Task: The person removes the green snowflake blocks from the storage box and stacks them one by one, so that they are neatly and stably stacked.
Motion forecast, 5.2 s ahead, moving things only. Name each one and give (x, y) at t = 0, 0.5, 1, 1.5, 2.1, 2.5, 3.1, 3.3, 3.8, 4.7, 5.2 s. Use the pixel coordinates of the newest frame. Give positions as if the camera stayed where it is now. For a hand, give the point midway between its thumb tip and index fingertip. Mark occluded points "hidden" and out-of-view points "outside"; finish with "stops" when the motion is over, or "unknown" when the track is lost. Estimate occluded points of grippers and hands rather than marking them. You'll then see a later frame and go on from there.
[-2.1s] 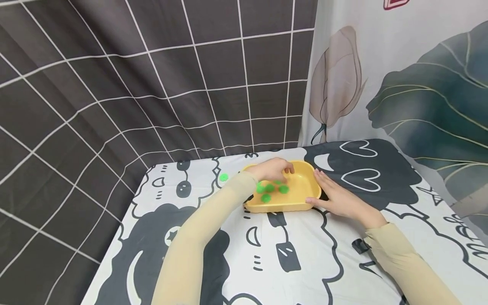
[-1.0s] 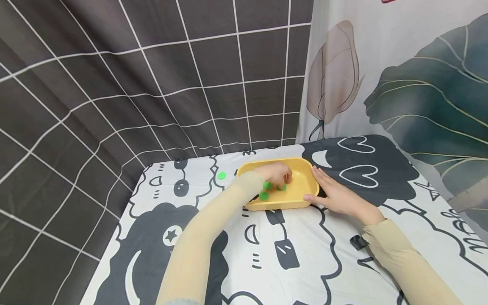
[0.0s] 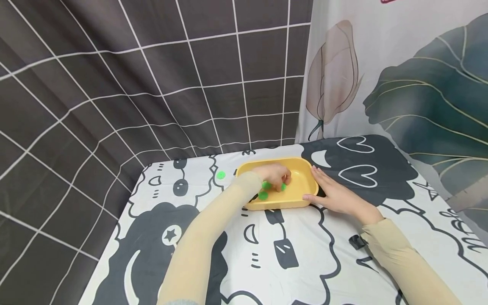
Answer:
green snowflake block: (283, 186) (284, 187) (284, 186) (284, 186) (285, 183) (279, 170) (253, 153) (242, 150) (222, 154) (217, 166) (220, 173)
left hand: (285, 187) (286, 187) (286, 187) (286, 186) (288, 181) (281, 167) (254, 150) (243, 148) (222, 150) (217, 164) (219, 170)

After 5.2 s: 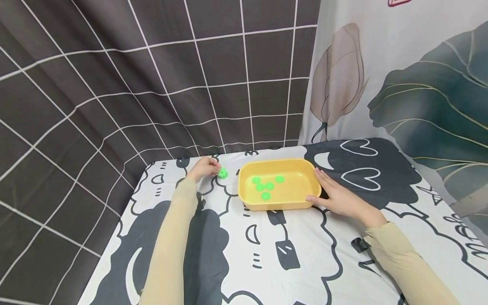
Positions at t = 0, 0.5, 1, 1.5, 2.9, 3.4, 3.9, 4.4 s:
left hand: (222, 169) (223, 170) (223, 171) (228, 174) (229, 176) (228, 176) (227, 156) (248, 145)

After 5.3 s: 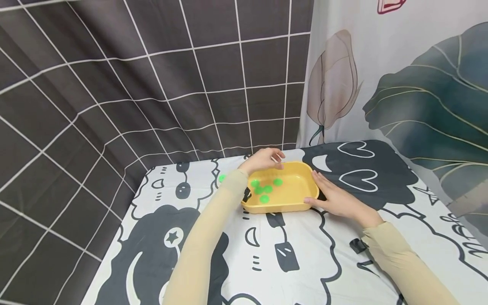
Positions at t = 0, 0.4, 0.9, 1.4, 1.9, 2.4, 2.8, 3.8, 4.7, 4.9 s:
green snowflake block: (278, 182) (278, 182) (278, 182) (286, 185) (291, 189) (294, 188) (293, 185) (261, 159) (221, 162) (220, 167)
left hand: (287, 163) (287, 172) (286, 181) (290, 186) (294, 190) (297, 187) (295, 182) (262, 155) (222, 161) (220, 165)

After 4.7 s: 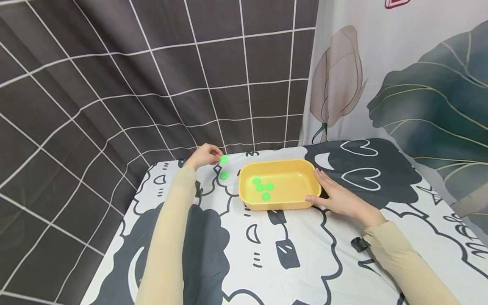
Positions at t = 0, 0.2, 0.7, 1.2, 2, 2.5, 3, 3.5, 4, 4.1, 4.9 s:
green snowflake block: (223, 159) (222, 164) (226, 172) stops
left hand: (224, 158) (222, 162) (226, 169) (225, 171) (226, 172) (228, 177) stops

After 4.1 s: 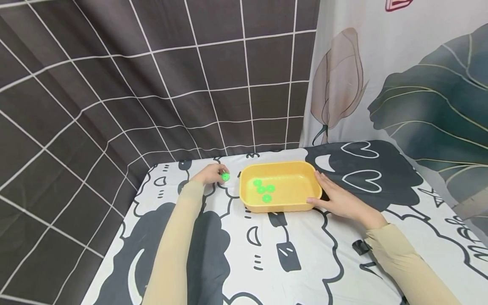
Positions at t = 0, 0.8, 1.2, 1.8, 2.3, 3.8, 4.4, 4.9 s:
green snowflake block: (267, 198) (267, 198) (267, 198) (267, 198) (267, 198) (267, 198) (277, 197) (280, 192)
left hand: (229, 179) (228, 179) (229, 178) (237, 161) (259, 159) (266, 194) (280, 197) (283, 193)

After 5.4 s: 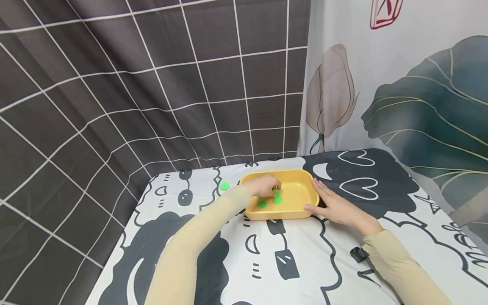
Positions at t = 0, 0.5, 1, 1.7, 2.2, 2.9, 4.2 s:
green snowflake block: (277, 192) (274, 181) (260, 171) (231, 165) (222, 166) (224, 179) (225, 184)
left hand: (281, 195) (278, 182) (264, 169) (232, 162) (223, 163) (225, 175) (227, 182)

